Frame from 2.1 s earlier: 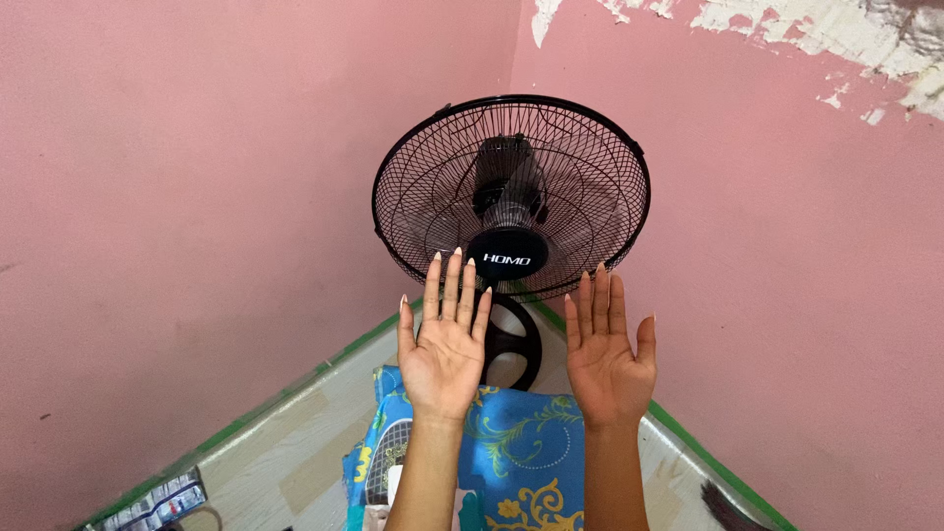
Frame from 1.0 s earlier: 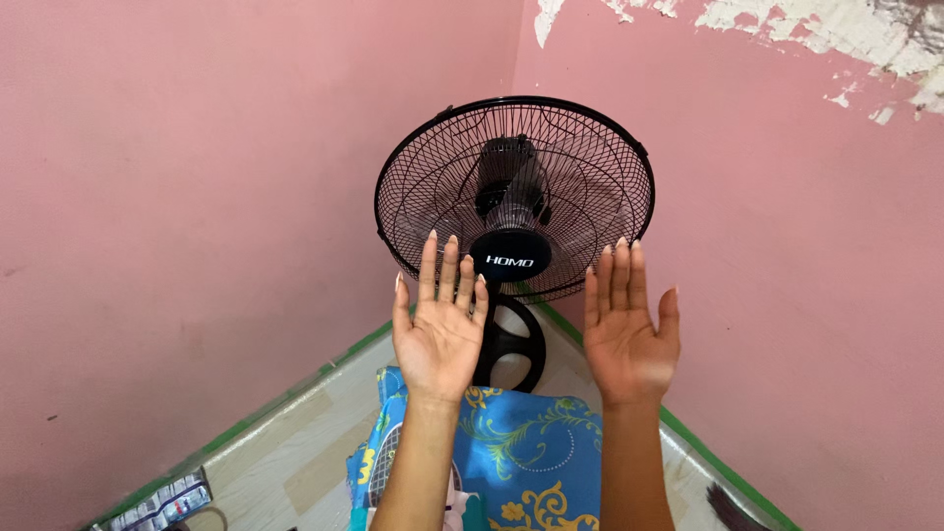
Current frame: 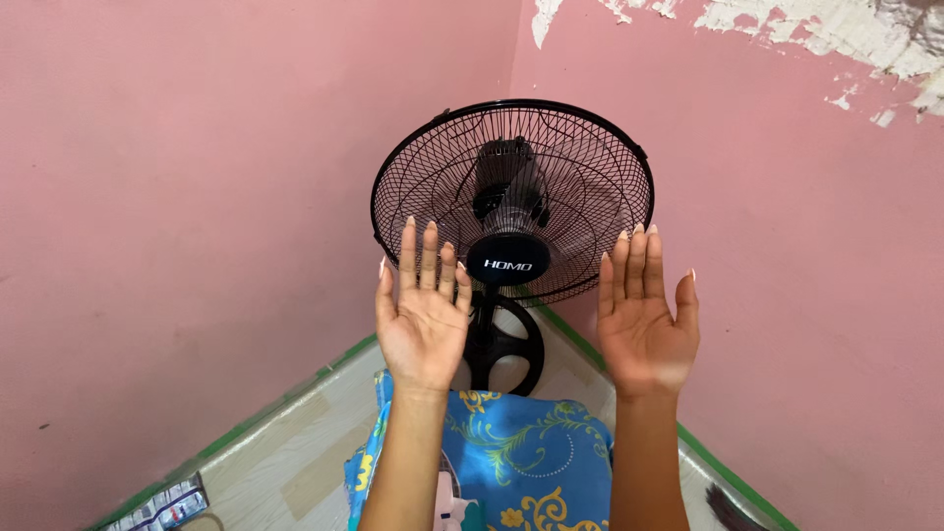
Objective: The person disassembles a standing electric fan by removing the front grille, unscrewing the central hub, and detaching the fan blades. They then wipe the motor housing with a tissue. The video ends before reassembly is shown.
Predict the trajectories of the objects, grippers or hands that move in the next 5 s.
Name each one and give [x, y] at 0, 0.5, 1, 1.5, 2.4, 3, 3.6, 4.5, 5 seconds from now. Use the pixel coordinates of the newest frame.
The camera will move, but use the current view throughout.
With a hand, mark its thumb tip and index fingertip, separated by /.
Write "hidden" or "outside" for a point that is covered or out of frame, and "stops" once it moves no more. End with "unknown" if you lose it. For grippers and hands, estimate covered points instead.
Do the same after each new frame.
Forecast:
left hand: [385, 264]/[408, 222] [375, 241]/[394, 204] [385, 181]/[399, 153] [422, 152]/[427, 128] [554, 151]/[555, 129] [567, 178]/[567, 140] [574, 194]/[577, 128] [582, 195]/[592, 129] [574, 210]/[588, 135]
right hand: [691, 274]/[653, 234] [723, 242]/[685, 203] [727, 181]/[702, 163] [724, 152]/[701, 136] [655, 140]/[656, 151] [641, 147]/[638, 171] [630, 142]/[638, 180] [633, 155]/[639, 182] [639, 145]/[646, 177]

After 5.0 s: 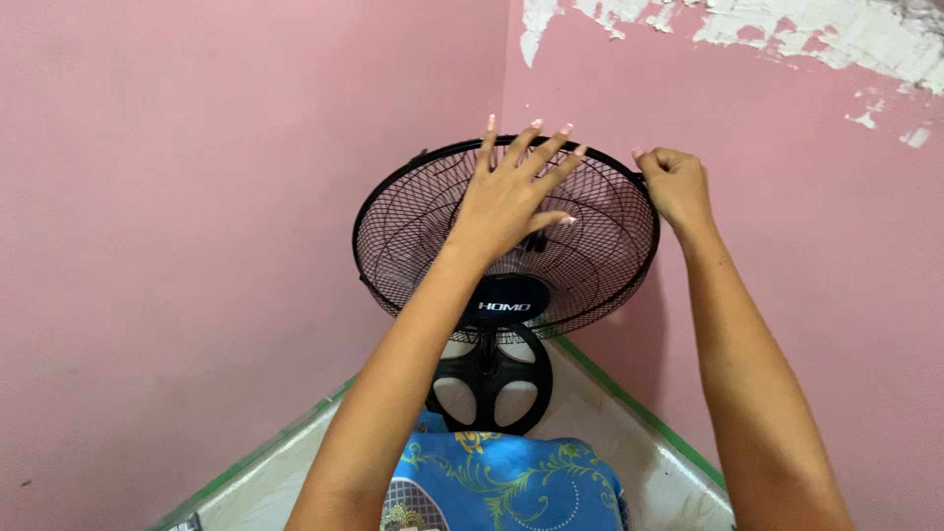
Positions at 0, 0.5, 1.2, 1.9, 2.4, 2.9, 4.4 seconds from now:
left hand: [570, 226]/[582, 150] [575, 226]/[574, 150] [449, 149]/[430, 144] [444, 146]/[435, 161] [444, 149]/[432, 153] stops
right hand: [639, 154]/[647, 187] [598, 101]/[617, 120] [560, 152]/[568, 139] [555, 155]/[570, 138] [558, 153]/[570, 138] [628, 218]/[661, 202] [654, 308]/[635, 282]

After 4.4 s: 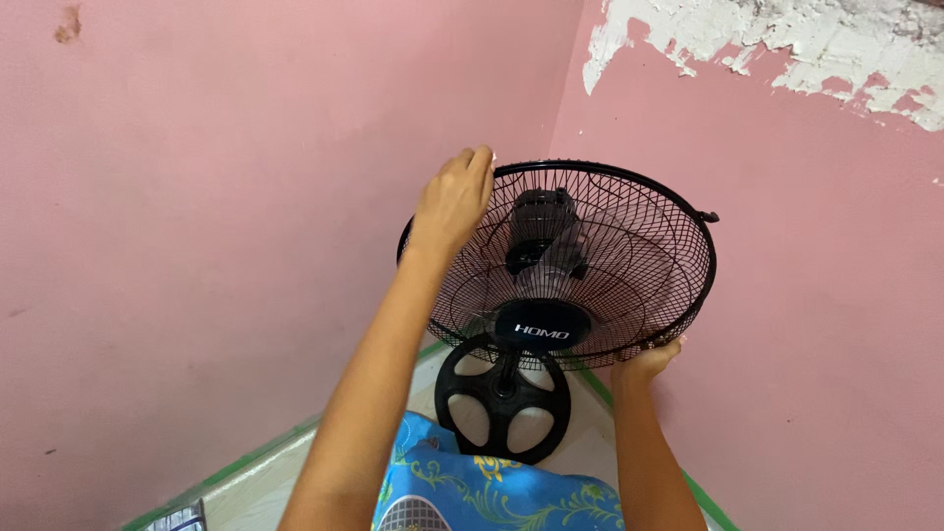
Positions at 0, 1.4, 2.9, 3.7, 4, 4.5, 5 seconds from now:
left hand: [492, 163]/[483, 162] [513, 166]/[483, 186] [521, 179]/[468, 185] [518, 180]/[465, 185] [514, 171]/[463, 185] [514, 168]/[470, 187] [523, 180]/[465, 180]

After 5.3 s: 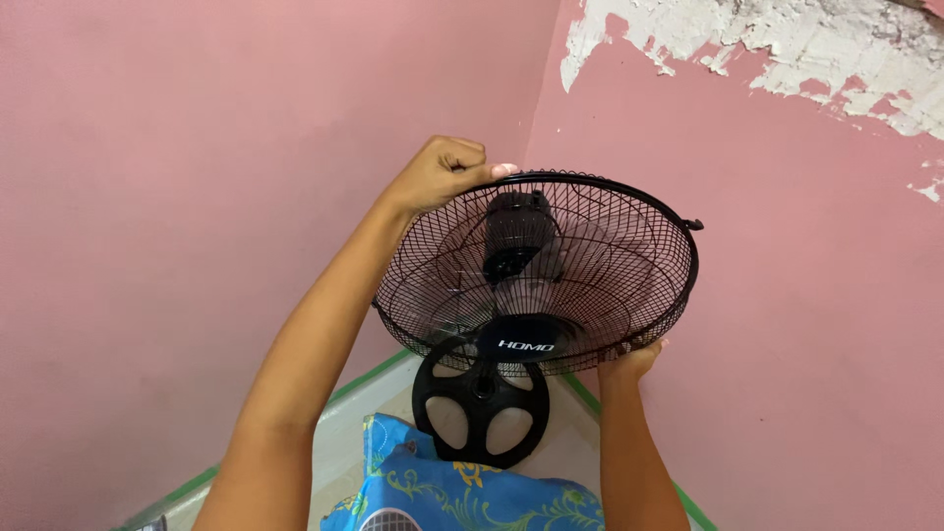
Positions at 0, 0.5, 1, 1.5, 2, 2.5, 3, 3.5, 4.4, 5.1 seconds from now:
left hand: [506, 172]/[452, 184] [490, 141]/[453, 176] [404, 172]/[418, 192] [392, 311]/[383, 300] [390, 309]/[388, 295] [376, 305]/[394, 300] [384, 308]/[397, 309] [392, 311]/[399, 306] [383, 296]/[388, 296] [400, 298]/[392, 295]
right hand: [668, 345]/[644, 313] [667, 345]/[642, 314] [659, 336]/[642, 323] [691, 324]/[676, 317] [687, 331]/[684, 307] [690, 333]/[687, 323] [684, 341]/[675, 337] [681, 337]/[679, 334] [652, 334]/[649, 332] [653, 332]/[634, 334]

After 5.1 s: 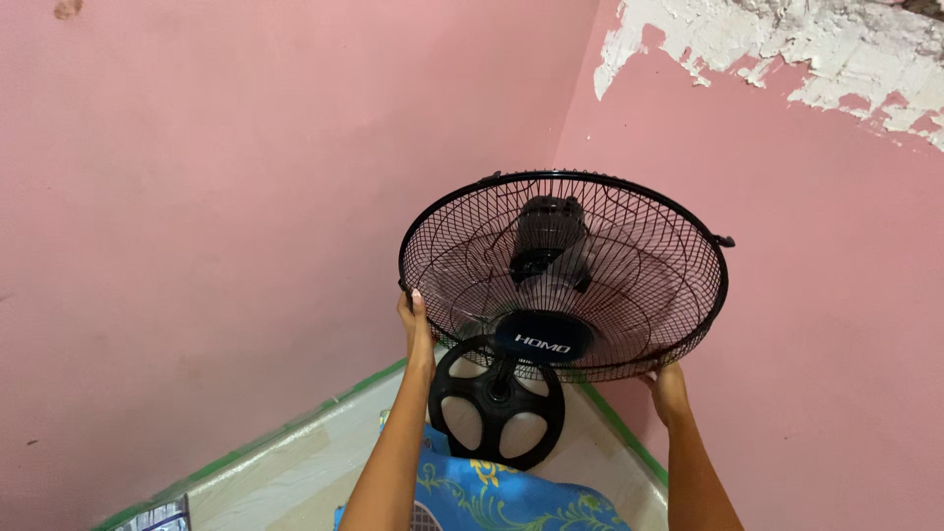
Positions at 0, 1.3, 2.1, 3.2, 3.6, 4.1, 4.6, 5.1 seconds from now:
left hand: [415, 295]/[404, 291] [433, 305]/[400, 297] [428, 304]/[398, 296] [431, 300]/[404, 296] [433, 302]/[406, 296] stops
right hand: [664, 342]/[643, 343] [658, 332]/[648, 331] [662, 340]/[655, 351] [513, 161]/[543, 164] [478, 163]/[506, 162] [487, 175]/[504, 176] [482, 178]/[492, 180] [490, 179]/[500, 193]

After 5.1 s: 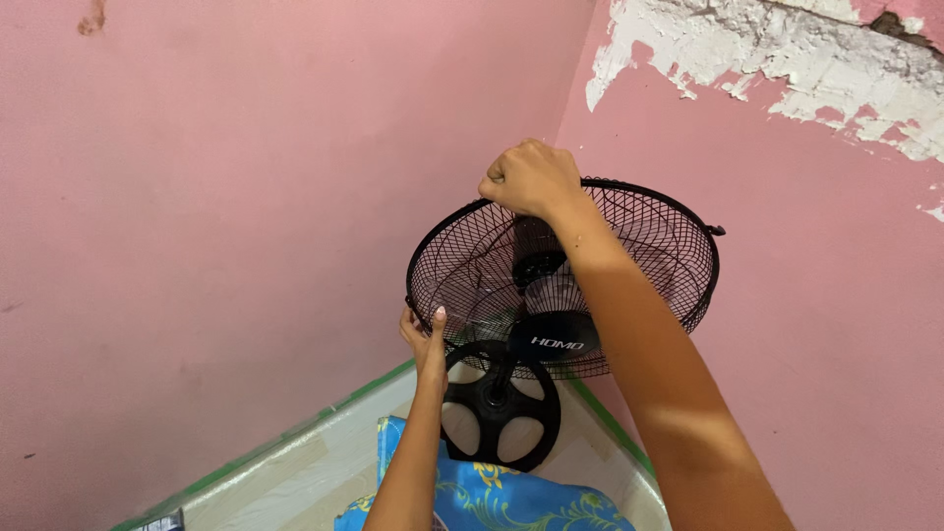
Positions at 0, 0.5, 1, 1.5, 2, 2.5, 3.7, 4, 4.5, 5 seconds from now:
left hand: [443, 310]/[408, 308] [441, 307]/[407, 307] [519, 307]/[443, 216] [535, 296]/[470, 198] [536, 297]/[474, 195] [536, 297]/[474, 193] [532, 299]/[473, 199] [528, 301]/[459, 210] [495, 295]/[415, 250] [512, 303]/[426, 255]
right hand: [493, 184]/[503, 197] [497, 191]/[507, 202] [494, 181]/[503, 191] [471, 185]/[502, 186] [489, 186]/[500, 192] [490, 174]/[507, 182] [711, 326]/[702, 316] [701, 340]/[684, 330] [694, 342]/[679, 329] [716, 348]/[714, 329]

